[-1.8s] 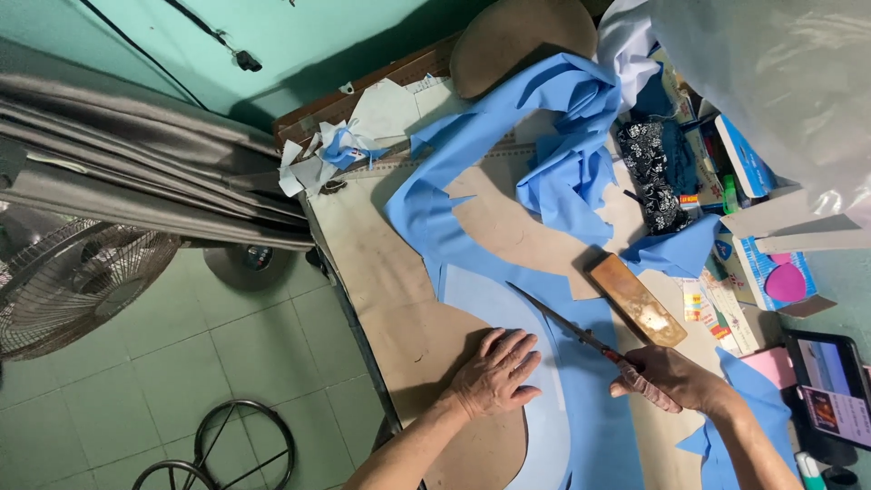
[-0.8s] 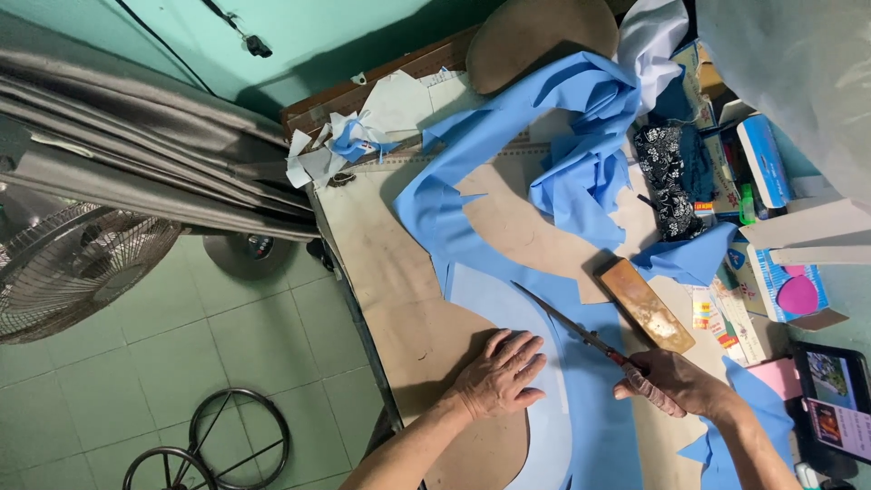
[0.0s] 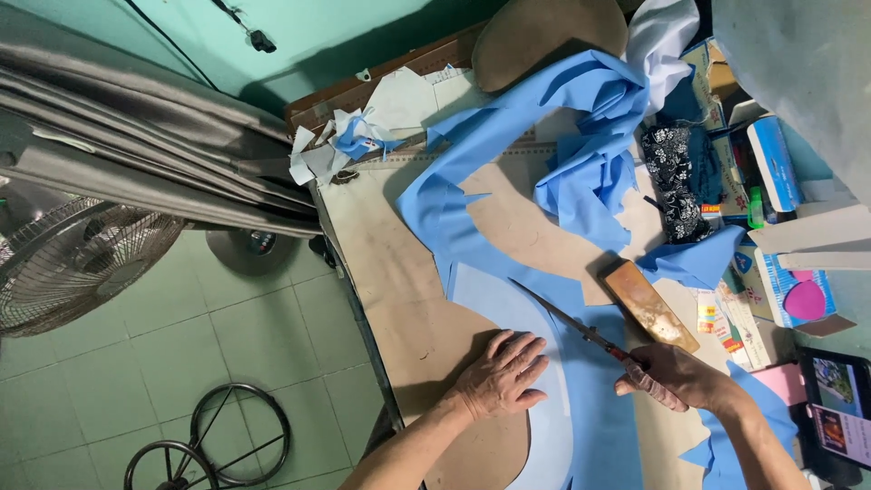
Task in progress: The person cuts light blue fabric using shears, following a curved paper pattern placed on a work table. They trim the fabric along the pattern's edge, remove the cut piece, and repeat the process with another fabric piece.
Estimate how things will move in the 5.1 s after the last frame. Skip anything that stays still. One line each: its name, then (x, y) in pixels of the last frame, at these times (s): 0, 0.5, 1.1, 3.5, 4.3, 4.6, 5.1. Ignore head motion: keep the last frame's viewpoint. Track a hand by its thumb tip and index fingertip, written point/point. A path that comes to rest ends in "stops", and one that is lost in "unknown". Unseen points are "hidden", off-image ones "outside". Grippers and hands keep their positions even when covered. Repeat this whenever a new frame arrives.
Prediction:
large tailor's shears: (603, 343) (598, 336) (592, 325) (569, 297) (555, 289) (552, 288) (591, 349)
curved blue fabric strip with pattern: (547, 346) (547, 345) (545, 342) (536, 335) (532, 334) (533, 336) (551, 371)
right hand: (618, 366)/(639, 386) (615, 359)/(632, 378) (604, 360)/(633, 360) (601, 307)/(611, 314) (583, 311)/(592, 319) (579, 304)/(596, 318) (595, 394)/(617, 406)

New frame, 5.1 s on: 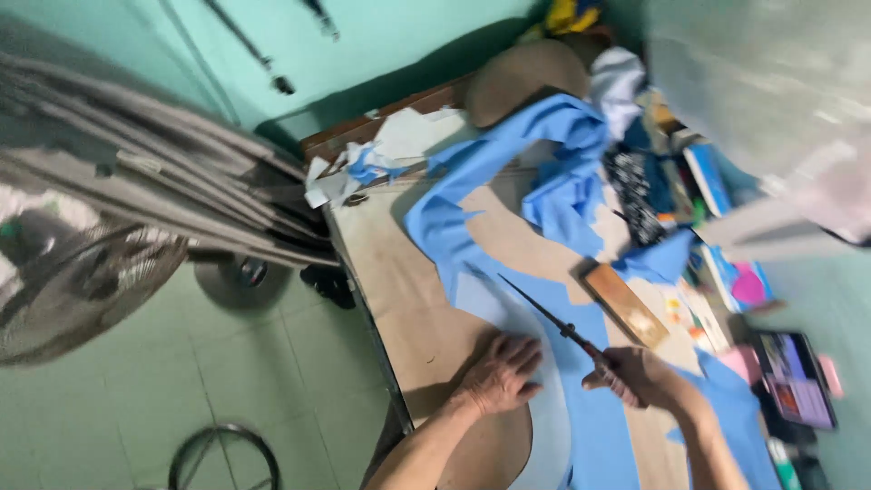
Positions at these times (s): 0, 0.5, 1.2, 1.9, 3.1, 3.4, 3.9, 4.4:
large tailor's shears: (577, 339) outside outside outside (411, 488) (421, 487) (427, 487) (436, 484)
curved blue fabric strip with pattern: (544, 361) (551, 392) (525, 393) (435, 367) stops
left hand: (541, 385)/(540, 354) (545, 383)/(545, 355) (524, 398)/(514, 387) (466, 398)/(458, 373) stops
right hand: (584, 378)/(603, 387) outside outside outside outside/(363, 475) (392, 486)/(378, 471) (400, 486)/(384, 470) (406, 485)/(391, 472)

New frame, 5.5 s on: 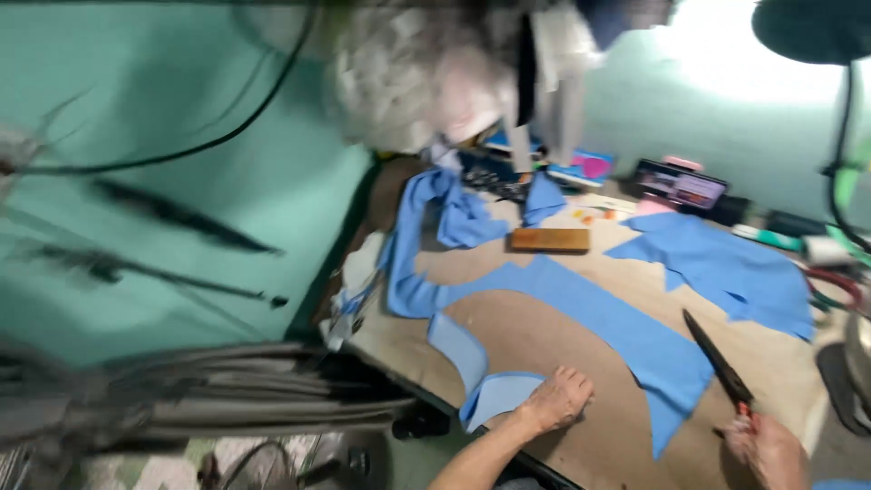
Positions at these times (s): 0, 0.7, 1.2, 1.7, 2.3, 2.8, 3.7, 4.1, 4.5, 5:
large tailor's shears: (735, 392) (741, 358) stops
curved blue fabric strip with pattern: (479, 389) (493, 388) (560, 409) outside outside outside stops
long blue fabric remnant: (470, 287) (470, 287) (470, 287) (470, 287) (470, 287) (478, 282) (484, 187) (517, 185) (498, 183) (498, 183)
left hand: (579, 393)/(582, 397) (416, 327)/(423, 328) unknown
right hand: (731, 429)/(731, 429) (748, 398)/(743, 402) (563, 419)/(568, 421) outside (832, 467)/(839, 471) (664, 387)/(690, 395) (622, 187)/(621, 193) (618, 239)/(618, 238) (785, 380)/(776, 388) outside

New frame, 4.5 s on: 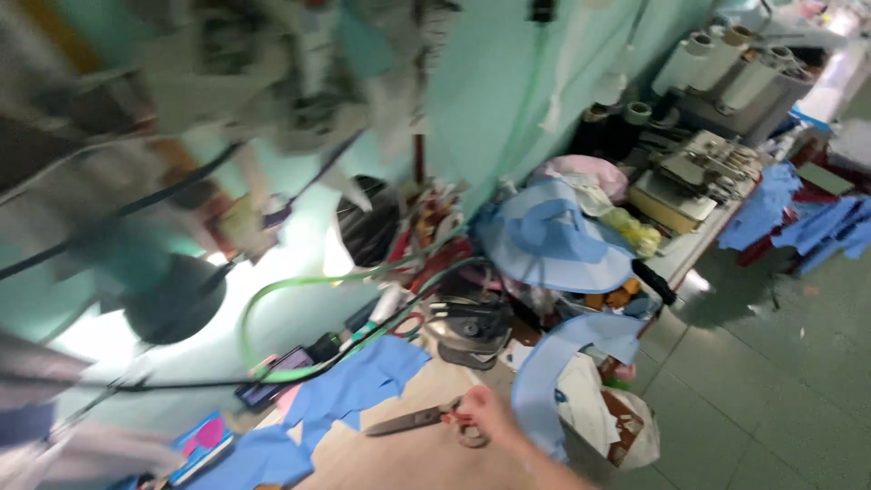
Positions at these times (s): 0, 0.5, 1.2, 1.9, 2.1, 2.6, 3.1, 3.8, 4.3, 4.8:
semicircular blue fabric with pattern: (551, 242) (557, 237) outside outside outside outside outside outside outside outside
left hand: (277, 357)/(266, 363) (322, 409)/(315, 411) outside outside outside outside outside outside outside outside
right hand: (466, 399)/(470, 409) (589, 270)/(593, 279) outside outside outside outside outside outside (470, 432)/(471, 417) (484, 431)/(480, 419)

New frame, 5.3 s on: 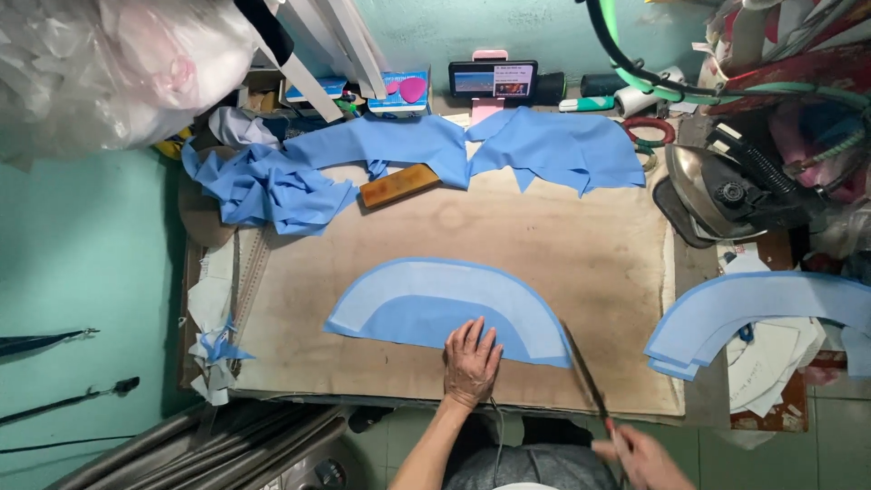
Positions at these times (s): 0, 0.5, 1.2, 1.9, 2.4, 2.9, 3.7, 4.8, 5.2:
large tailor's shears: (600, 404) (565, 439) (562, 436) (564, 437) (562, 437) (561, 436) (561, 436) (567, 420) (566, 413)
right hand: (611, 430)/(603, 432) (579, 463)/(573, 464) (566, 470)/(568, 476) (563, 475)/(566, 485) (564, 473)/(563, 481) (565, 474)/outside (564, 473)/(560, 485) (572, 452)/(572, 467) (577, 448)/(577, 463)

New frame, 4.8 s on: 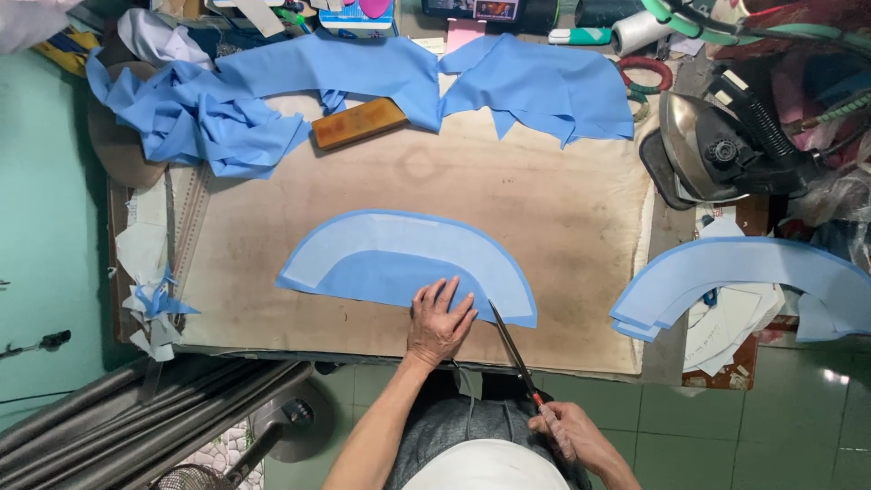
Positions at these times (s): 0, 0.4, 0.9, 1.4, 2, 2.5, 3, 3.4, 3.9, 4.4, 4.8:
large tailor's shears: (528, 381) (528, 375) (528, 368) (530, 360) (535, 349) (542, 340) (545, 329) (543, 318) (547, 315) (552, 305) (545, 296)
left hand: (474, 309)/(472, 296) (475, 308)/(471, 295) (475, 308)/(472, 295) (473, 306)/(470, 296) (472, 305)/(469, 296) (471, 306)/(467, 295) (472, 306)/(468, 294) (460, 296)/(442, 291) stops
right hand: (530, 411)/(529, 423) (535, 407)/(534, 421) (533, 401)/(535, 413) (531, 393)/(537, 400) (540, 377)/(543, 394) (561, 355)/(562, 376) (559, 339)/(572, 360) (563, 326)/(580, 342) (568, 329)/(560, 339) (586, 315)/(577, 335) (579, 301)/(571, 321)

